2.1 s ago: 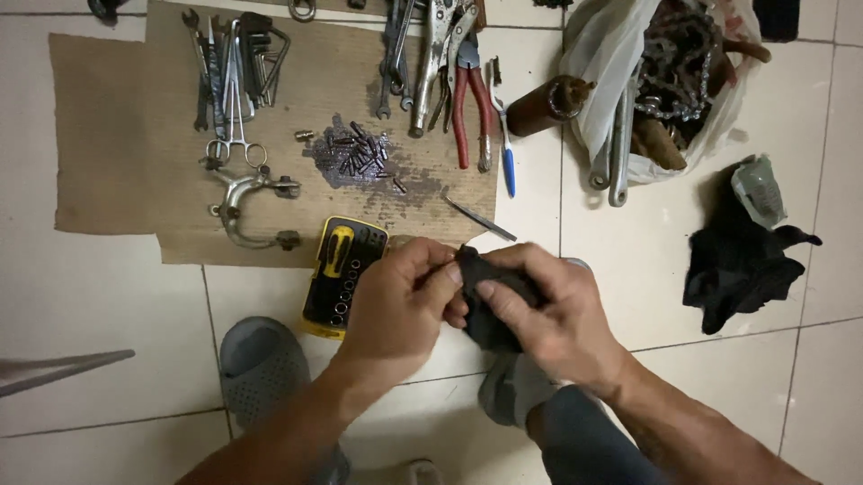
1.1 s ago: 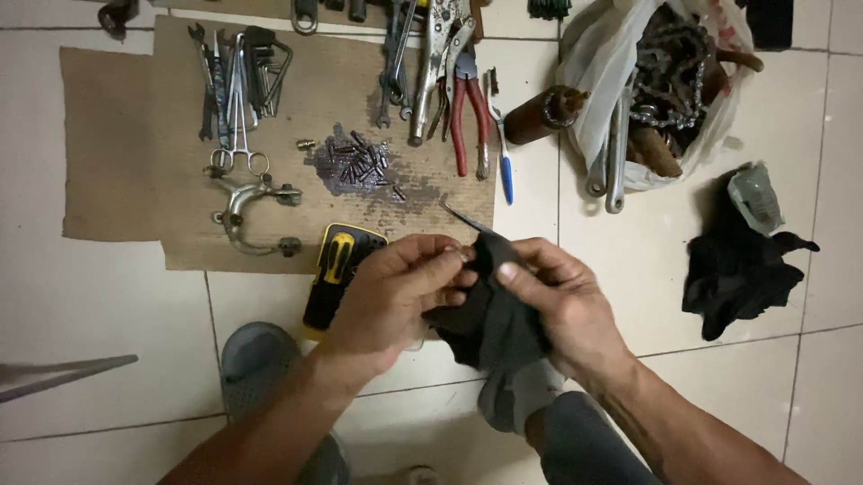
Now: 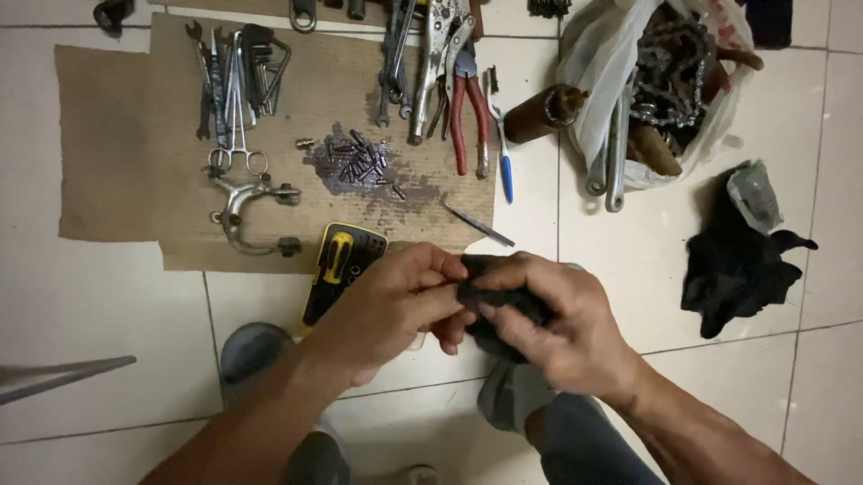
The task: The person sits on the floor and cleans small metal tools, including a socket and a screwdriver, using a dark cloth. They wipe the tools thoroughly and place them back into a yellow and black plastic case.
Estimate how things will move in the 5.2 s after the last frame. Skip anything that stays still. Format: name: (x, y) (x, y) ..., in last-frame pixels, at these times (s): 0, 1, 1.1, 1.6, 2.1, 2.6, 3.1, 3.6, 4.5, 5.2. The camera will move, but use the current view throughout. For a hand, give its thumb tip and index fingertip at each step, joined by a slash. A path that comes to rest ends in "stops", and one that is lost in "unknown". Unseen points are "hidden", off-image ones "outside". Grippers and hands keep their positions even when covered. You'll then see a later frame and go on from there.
dark wiping cloth: (502, 310) (485, 297) (491, 286) (484, 297) (488, 312) (494, 306) (502, 336) (487, 328) (500, 314) (497, 340)
small metal socket: hidden hidden (469, 264) hidden hidden hidden hidden hidden (465, 271) (470, 290)
left hand: (466, 290)/(467, 278) (458, 282)/(449, 274) (463, 283)/(456, 267) (452, 292)/(444, 266) (452, 294)/(454, 274) (456, 289)/(459, 273) (468, 305)/(478, 278) (456, 289)/(463, 264) (449, 281)/(462, 265) (464, 304)/(468, 284)
right hand: (483, 314)/(475, 299) (487, 277)/(477, 257) (499, 255)/(485, 234) (479, 286)/(463, 268) (480, 276)/(464, 268) (492, 290)/(486, 282) (491, 283)/(492, 278) (474, 308)/(472, 301) (495, 288)/(490, 274) (488, 291)/(479, 276)

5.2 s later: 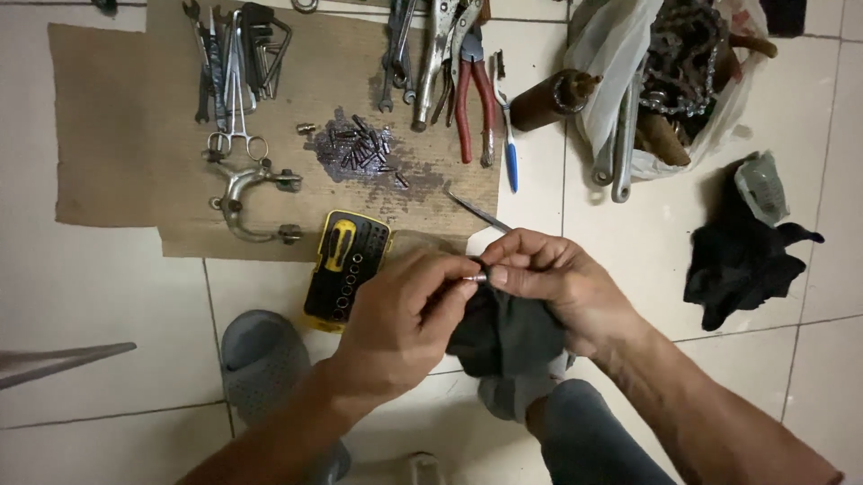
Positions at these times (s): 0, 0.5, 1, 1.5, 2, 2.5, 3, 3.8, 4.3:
dark wiping cloth: (502, 329) (484, 324) (482, 307) (486, 314) (477, 320) stops
small metal socket: (476, 278) (460, 283) (504, 260) (517, 261) (499, 263) (446, 283) (426, 282) (414, 252) (364, 258)
left hand: (470, 292)/(474, 272) (463, 287)/(468, 253) (458, 299)/(464, 262) (461, 290)/(458, 291) (467, 316)/(483, 306) (409, 273)/(427, 270) (416, 282)/(434, 275) (360, 305)/(312, 260) (354, 301)/(320, 243)
right hand: (494, 279)/(485, 264) (471, 295)/(460, 256) (516, 264)/(502, 253) (528, 266)/(513, 249) (506, 276)/(506, 258) (444, 304)/(445, 282) (412, 304)/(412, 282) (419, 256)/(418, 245) (370, 262)/(367, 256)

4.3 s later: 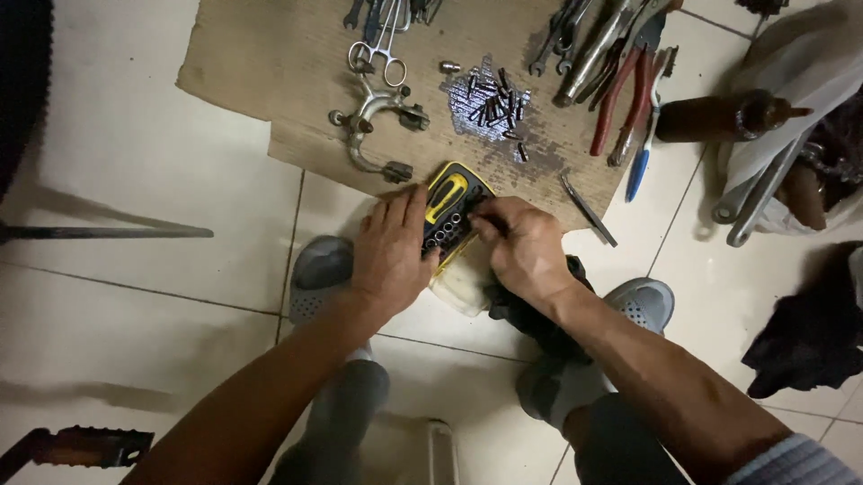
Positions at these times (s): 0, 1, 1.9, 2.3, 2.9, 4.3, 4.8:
dark wiping cloth: (539, 310) (539, 310) (539, 310) (539, 310) (539, 310) (539, 310) (567, 311)
yellow and black plastic tool case: (442, 220) (437, 238) (438, 255) (458, 258) (463, 271) (459, 237) (459, 237)
left hand: (435, 254)/(424, 186) (427, 266)/(425, 199) (459, 270)/(443, 241) (486, 285)/(462, 240) (515, 279)/(484, 243) (472, 93)/(467, 83) (451, 75)/(458, 65)
right hand: (475, 223)/(474, 215) (468, 235)/(466, 227) (473, 244)/(483, 223) (476, 264)/(484, 213) (484, 268)/(494, 216) (584, 245)/(593, 231) (609, 314)/(605, 297)

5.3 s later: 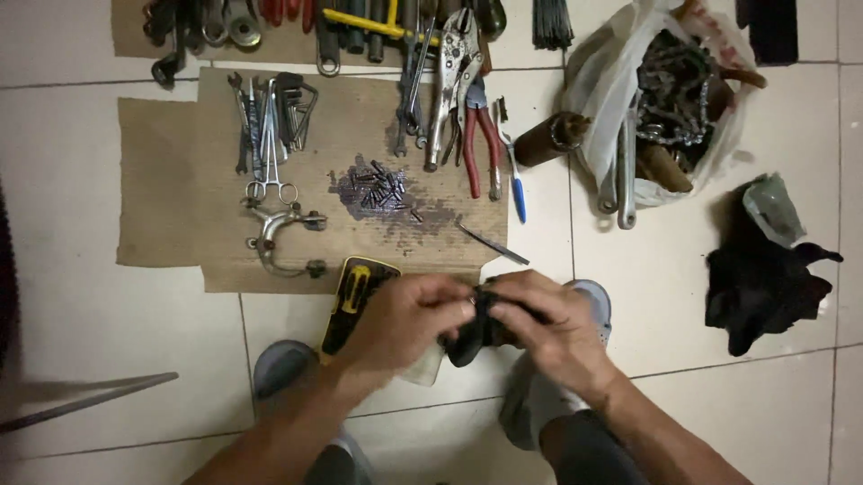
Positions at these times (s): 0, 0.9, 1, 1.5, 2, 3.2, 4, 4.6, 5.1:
dark wiping cloth: (483, 326) (489, 319) (492, 318) (511, 310) (511, 304) (516, 299) (508, 291) (455, 275) (455, 275)
small metal socket: (473, 298) (470, 291) (473, 288) (485, 303) (483, 297) (482, 300) (469, 291) (443, 318) (414, 287)
curved metal tweezers: (494, 245) (494, 245) (494, 245) (494, 245) (494, 245) (494, 245) (494, 245) (486, 242) (451, 307)
left hand: (464, 315)/(475, 307) (464, 302)/(466, 287) (467, 301)/(468, 285) (478, 312)/(485, 296) (469, 295)/(479, 295) (470, 304)/(477, 288) (453, 291)/(466, 284) (438, 318)/(449, 310) (404, 291)/(424, 282)
right hand: (495, 313)/(483, 300) (502, 292)/(495, 288) (510, 294)/(510, 281) (497, 299)/(492, 290) (502, 313)/(500, 302) (503, 287)/(503, 282) (508, 253)/(511, 239) (488, 240)/(491, 240) (471, 326)/(453, 304)

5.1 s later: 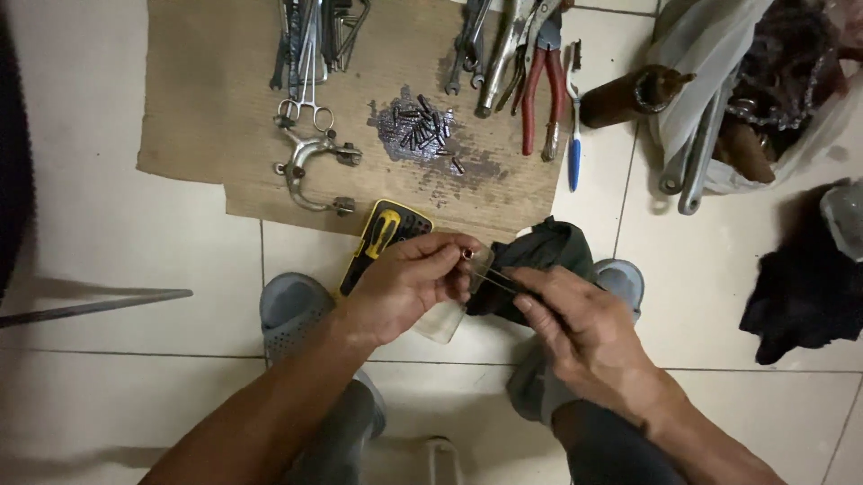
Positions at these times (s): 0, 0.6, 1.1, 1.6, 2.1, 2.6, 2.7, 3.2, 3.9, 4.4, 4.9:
small metal socket: (467, 253) (473, 255) (475, 260) (484, 266) (487, 266) (489, 264) (488, 263) (510, 271) (515, 264) stops
curved metal tweezers: (504, 282) (511, 274) (519, 274) (517, 272) (519, 281) (522, 273) (523, 272) (524, 260) (532, 258) (537, 258) (542, 259)
left hand: (451, 253)/(473, 247) (461, 254)/(474, 243) (463, 248)/(478, 253) (478, 254)/(485, 276) (479, 262)/(484, 260) (474, 261)/(482, 261) (474, 259)/(483, 257) (507, 283)/(501, 269) (516, 281)/(511, 262) stops
right hand: (523, 305)/(506, 278) (526, 289)/(509, 271) (533, 288)/(517, 276) (553, 293)/(528, 276) (537, 297)/(516, 291) (539, 290)/(526, 273) (540, 289)/(528, 271) (525, 285)/(512, 261) (529, 283)/(522, 257) (540, 283)/(530, 262) (531, 288)/(524, 257)

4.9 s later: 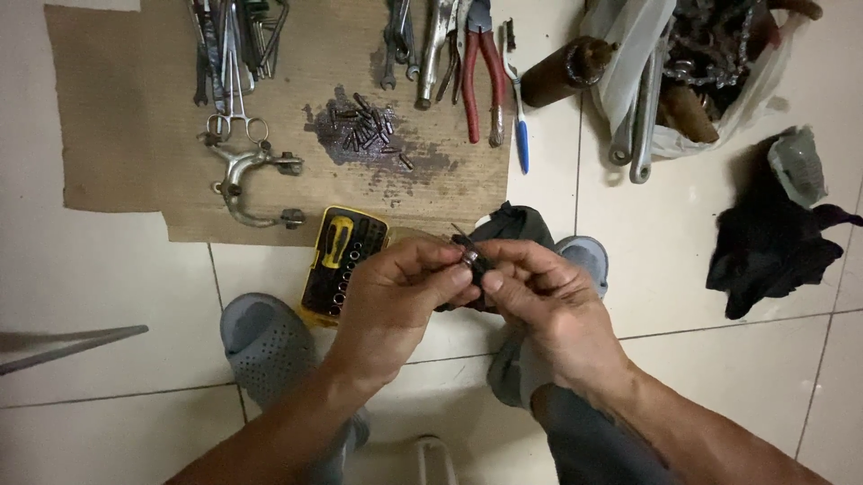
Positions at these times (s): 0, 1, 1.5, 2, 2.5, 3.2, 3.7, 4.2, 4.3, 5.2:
small metal socket: (469, 257) (466, 256) (474, 259) (475, 264) (479, 268) (481, 268) (482, 274) (484, 273) (481, 269) (478, 268)
curved metal tweezers: (476, 251) (483, 249) (486, 258) (483, 258) (482, 256) (483, 258) (492, 271) (496, 255) (494, 252) (489, 257)
left hand: (467, 274)/(462, 260) (462, 272)/(466, 245) (466, 273)/(470, 251) (471, 278)/(474, 257) (470, 281)/(474, 257) (475, 280)/(482, 258) (476, 287)/(483, 265) (481, 287)/(485, 265) (472, 281)/(480, 258) (472, 284)/(478, 259)
right hand: (481, 279)/(472, 249) (498, 270)/(483, 244) (483, 279)/(479, 249) (487, 281)/(485, 256) (501, 276)/(496, 255) (491, 282)/(487, 260) (485, 291)/(484, 266) (497, 279)/(492, 265) stops

